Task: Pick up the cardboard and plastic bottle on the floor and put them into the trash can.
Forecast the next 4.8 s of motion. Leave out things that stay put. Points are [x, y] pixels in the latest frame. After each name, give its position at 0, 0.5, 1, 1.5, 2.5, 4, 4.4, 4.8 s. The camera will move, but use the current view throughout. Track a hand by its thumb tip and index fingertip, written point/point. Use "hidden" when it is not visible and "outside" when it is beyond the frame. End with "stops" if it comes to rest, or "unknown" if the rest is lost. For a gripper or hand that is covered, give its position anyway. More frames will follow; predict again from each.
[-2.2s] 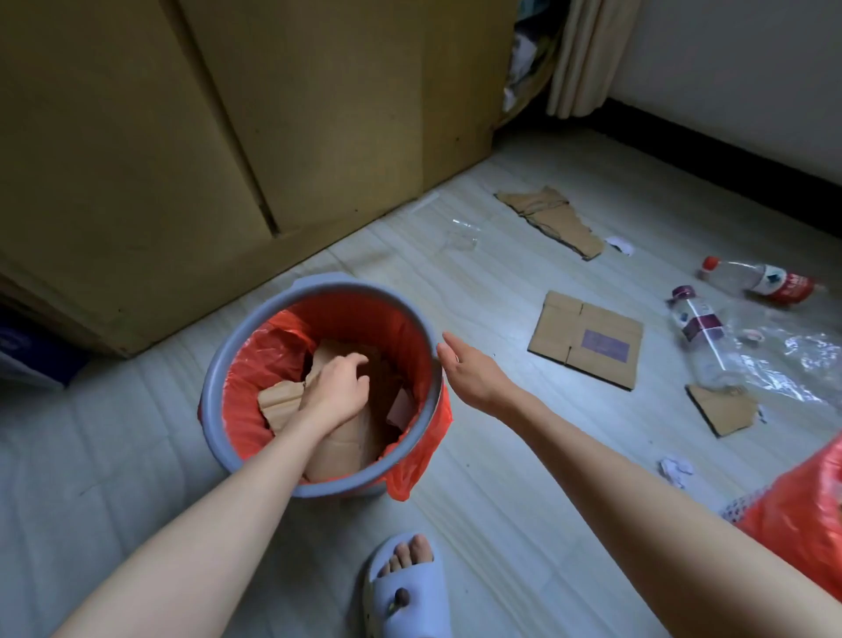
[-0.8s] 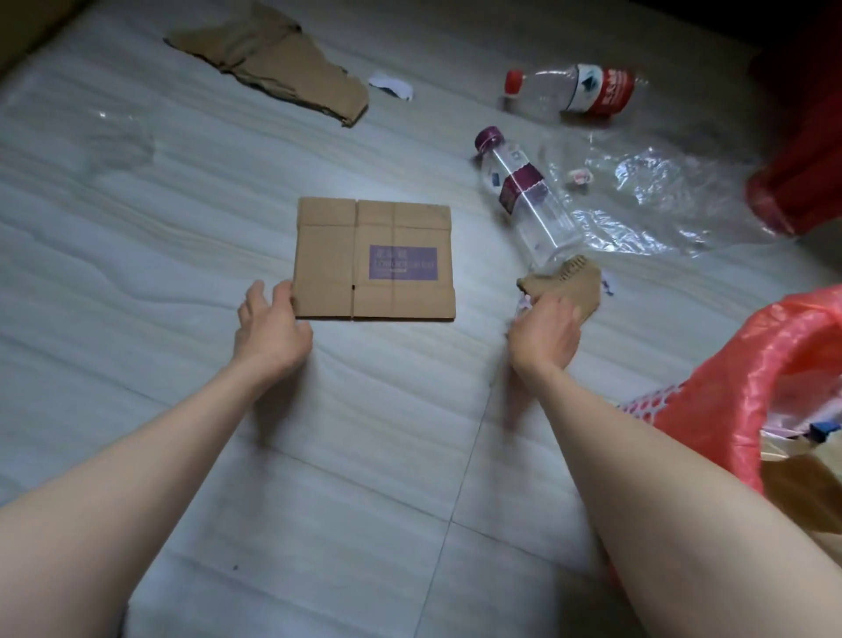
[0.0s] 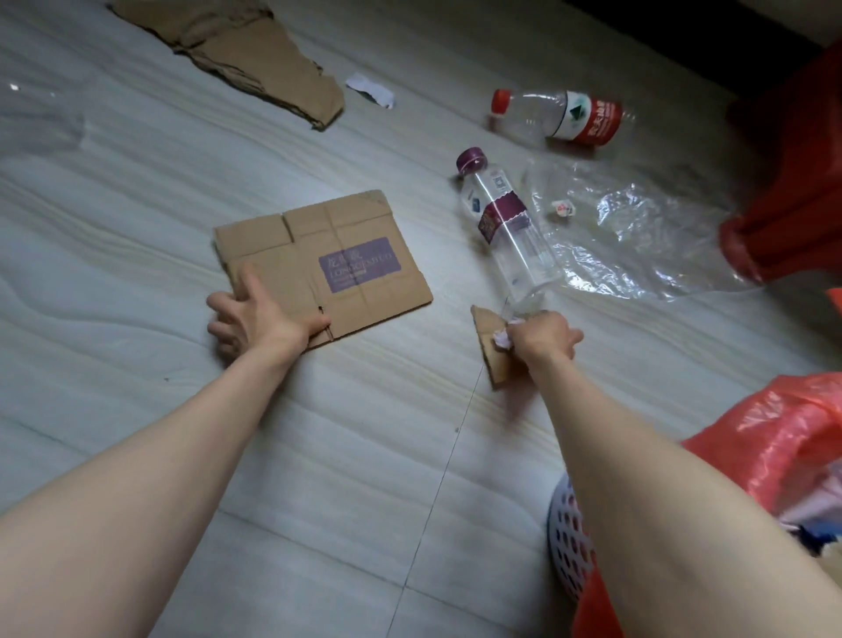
flattened cardboard box with purple label: [324, 270] [259, 370] [91, 593] hidden hidden outside outside outside
small cardboard scrap: [500, 345] [412, 415] outside hidden hidden hidden hidden hidden
crumpled white paper: [503, 339] [426, 402] outside hidden hidden hidden hidden hidden
left hand: [330, 318]/[256, 266] [265, 427]/[180, 379] unknown
right hand: [513, 323]/[530, 323] [434, 390]/[438, 394] outside unknown

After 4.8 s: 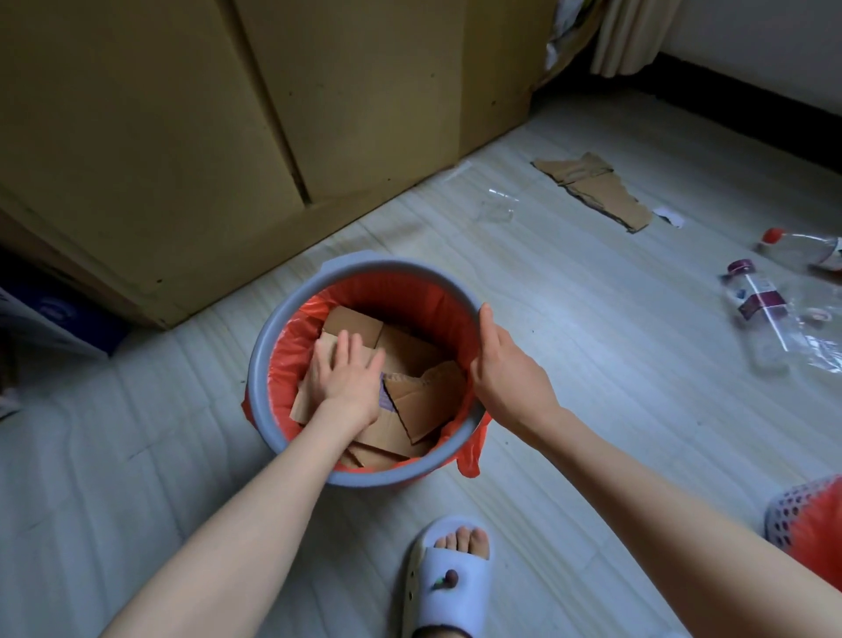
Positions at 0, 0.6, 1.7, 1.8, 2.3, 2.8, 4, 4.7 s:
flattened cardboard box with purple label: [364, 391] [352, 372] [349, 338] stops
large torn cardboard with printed characters: [609, 197] [609, 197] [609, 197] [609, 197] [609, 197] [609, 197] [596, 258] [585, 267]
clear bottle with purple cap and label: [764, 313] [764, 313] [764, 313] [764, 313] [764, 313] [764, 313] [764, 313] [687, 342]
left hand: [367, 389]/[378, 342] [430, 371]/[429, 358] [689, 294]/[696, 272] [650, 289]/[654, 273] [571, 292]/[570, 277] [622, 243]/[620, 218] [620, 310]/[608, 280] [566, 329]/[562, 307]
right hand: [479, 352]/[486, 300] [477, 352]/[481, 303] [832, 332]/[817, 308] [770, 305]/[764, 288] [647, 305]/[658, 291] [633, 306]/[662, 267] [706, 275]/[709, 270] [680, 339]/[713, 332]

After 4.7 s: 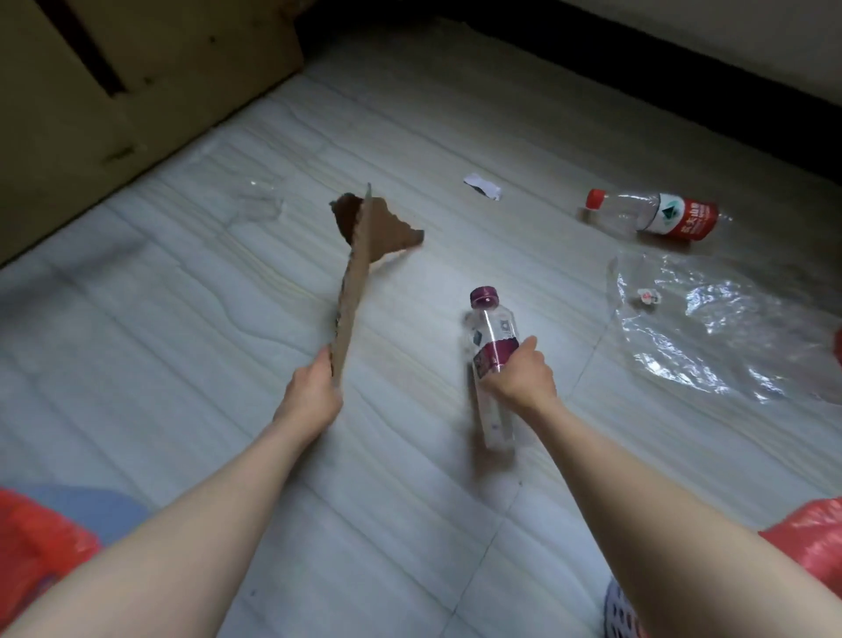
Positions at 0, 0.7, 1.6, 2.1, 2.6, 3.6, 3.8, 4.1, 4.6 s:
large torn cardboard with printed characters: [353, 283] outside outside outside outside outside outside outside outside
clear bottle with purple cap and label: [496, 364] [230, 264] outside outside outside outside outside outside [402, 364]
left hand: [330, 387]/[330, 347] outside unknown
right hand: [483, 366]/[525, 345] [204, 283]/[240, 239] outside outside outside outside outside outside [388, 368]/[416, 336]

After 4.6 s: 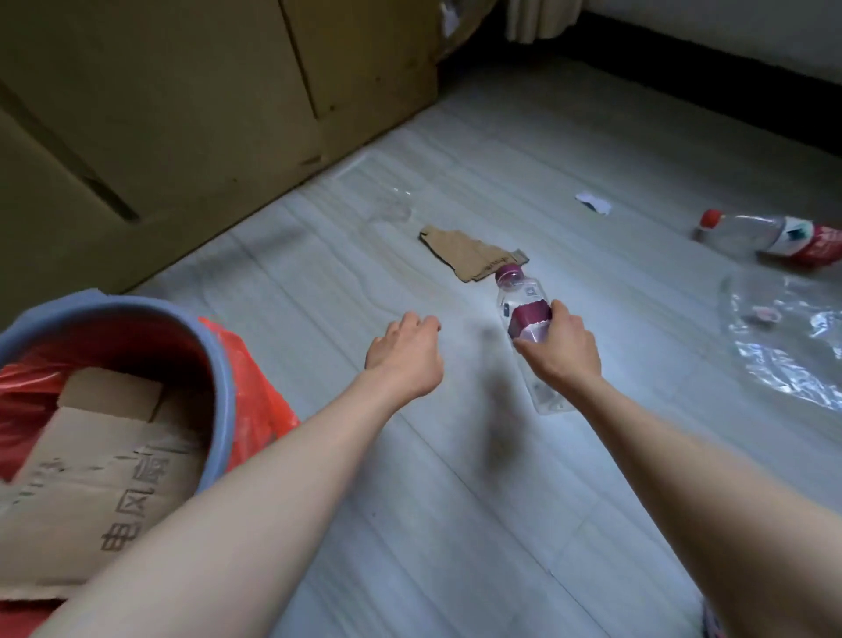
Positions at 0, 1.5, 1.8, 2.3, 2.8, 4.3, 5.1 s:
triangular torn cardboard piece: [468, 254] [470, 278] [444, 294] [453, 279] [56, 256] outside outside
clear bottle with purple cap and label: [534, 334] [564, 311] [563, 311] [540, 338] [426, 345] outside outside
left hand: [427, 344]/[433, 319] [494, 320]/[478, 281] [458, 316]/[459, 304] [428, 289]/[429, 292] [81, 204]/[129, 215] [3, 414]/[37, 391] [378, 444]/[415, 392]
right hand: [521, 336]/[545, 316] [553, 332]/[571, 307] [555, 330]/[576, 299] [533, 344]/[562, 310] [421, 330]/[503, 253] [4, 413]/[82, 354] [606, 531]/[593, 462]

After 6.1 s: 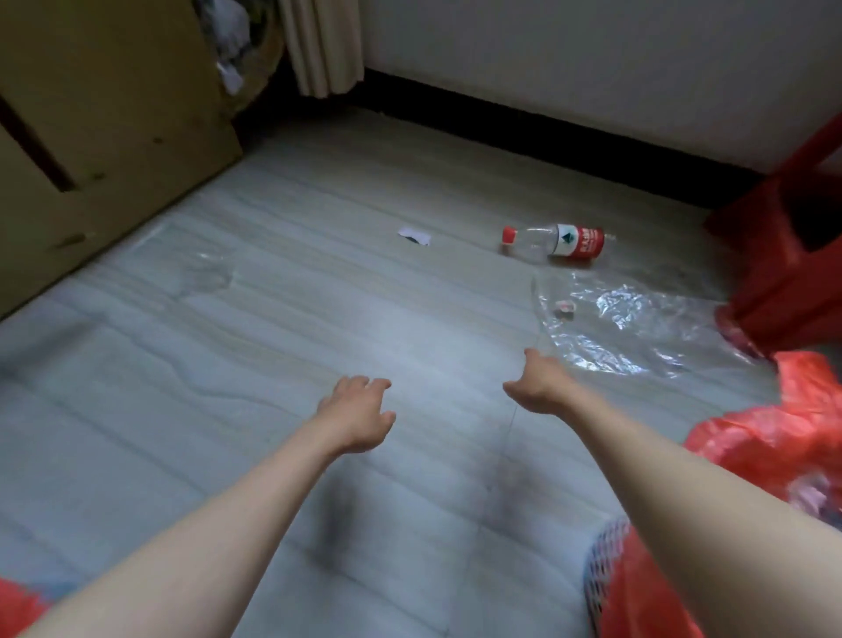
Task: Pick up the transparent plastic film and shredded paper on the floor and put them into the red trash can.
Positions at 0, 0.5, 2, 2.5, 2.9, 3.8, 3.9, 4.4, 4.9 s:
large transparent plastic film: [631, 326] [623, 314] [550, 334] [549, 331] [549, 331] [416, 308] [412, 309] [417, 316] [434, 322]
white paper scrap: [416, 235] [416, 235] [420, 228] [422, 252] [415, 259] [231, 234] [227, 236] [281, 269] [309, 242]
small clear plastic wrapper: [205, 272] [205, 272] [205, 272] [205, 272] [205, 272] [253, 277] [258, 277] [285, 280] [314, 260]
left hand: [391, 408]/[384, 375] [419, 388]/[431, 343] [432, 257]/[424, 228] [427, 266]/[416, 244] [415, 277]/[415, 280] [223, 243]/[220, 240] [222, 243]/[221, 244] [279, 283]/[284, 280] [303, 269]/[309, 264]
right hand: [507, 379]/[527, 351] [551, 336]/[577, 317] [459, 364]/[505, 316] [460, 361]/[506, 312] [459, 362]/[505, 312] [343, 372]/[368, 310] [344, 372]/[368, 309] [354, 367]/[364, 323] [425, 333]/[396, 321]

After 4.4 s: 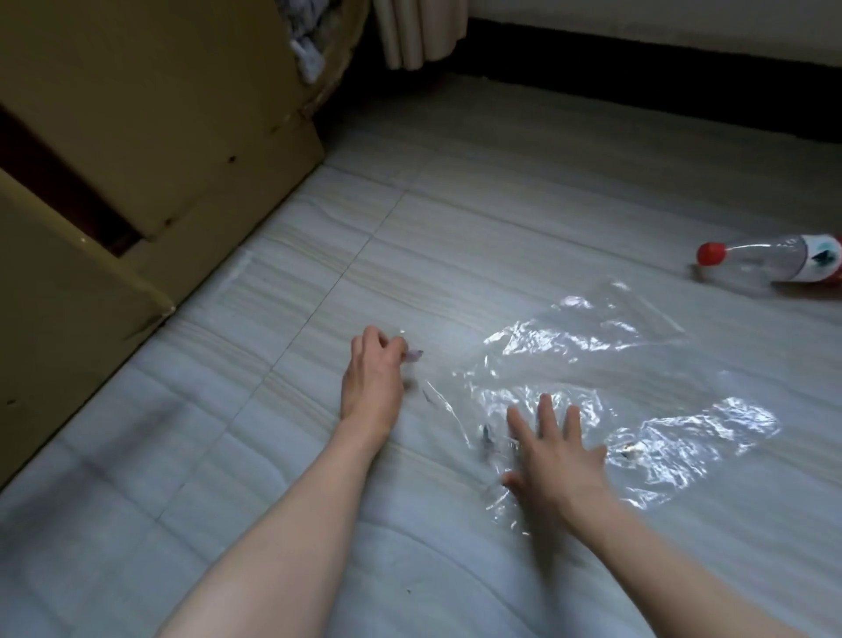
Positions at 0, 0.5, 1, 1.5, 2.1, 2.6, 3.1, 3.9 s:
large transparent plastic film: [599, 401] [674, 457] hidden hidden hidden hidden hidden hidden
white paper scrap: [412, 354] [513, 382] hidden hidden hidden hidden hidden hidden
small clear plastic wrapper: [401, 342] [472, 351] hidden hidden hidden hidden hidden hidden
left hand: [397, 352]/[400, 344] [456, 371]/[465, 363] unknown
right hand: [506, 472]/[510, 402] [666, 480]/[598, 440] unknown

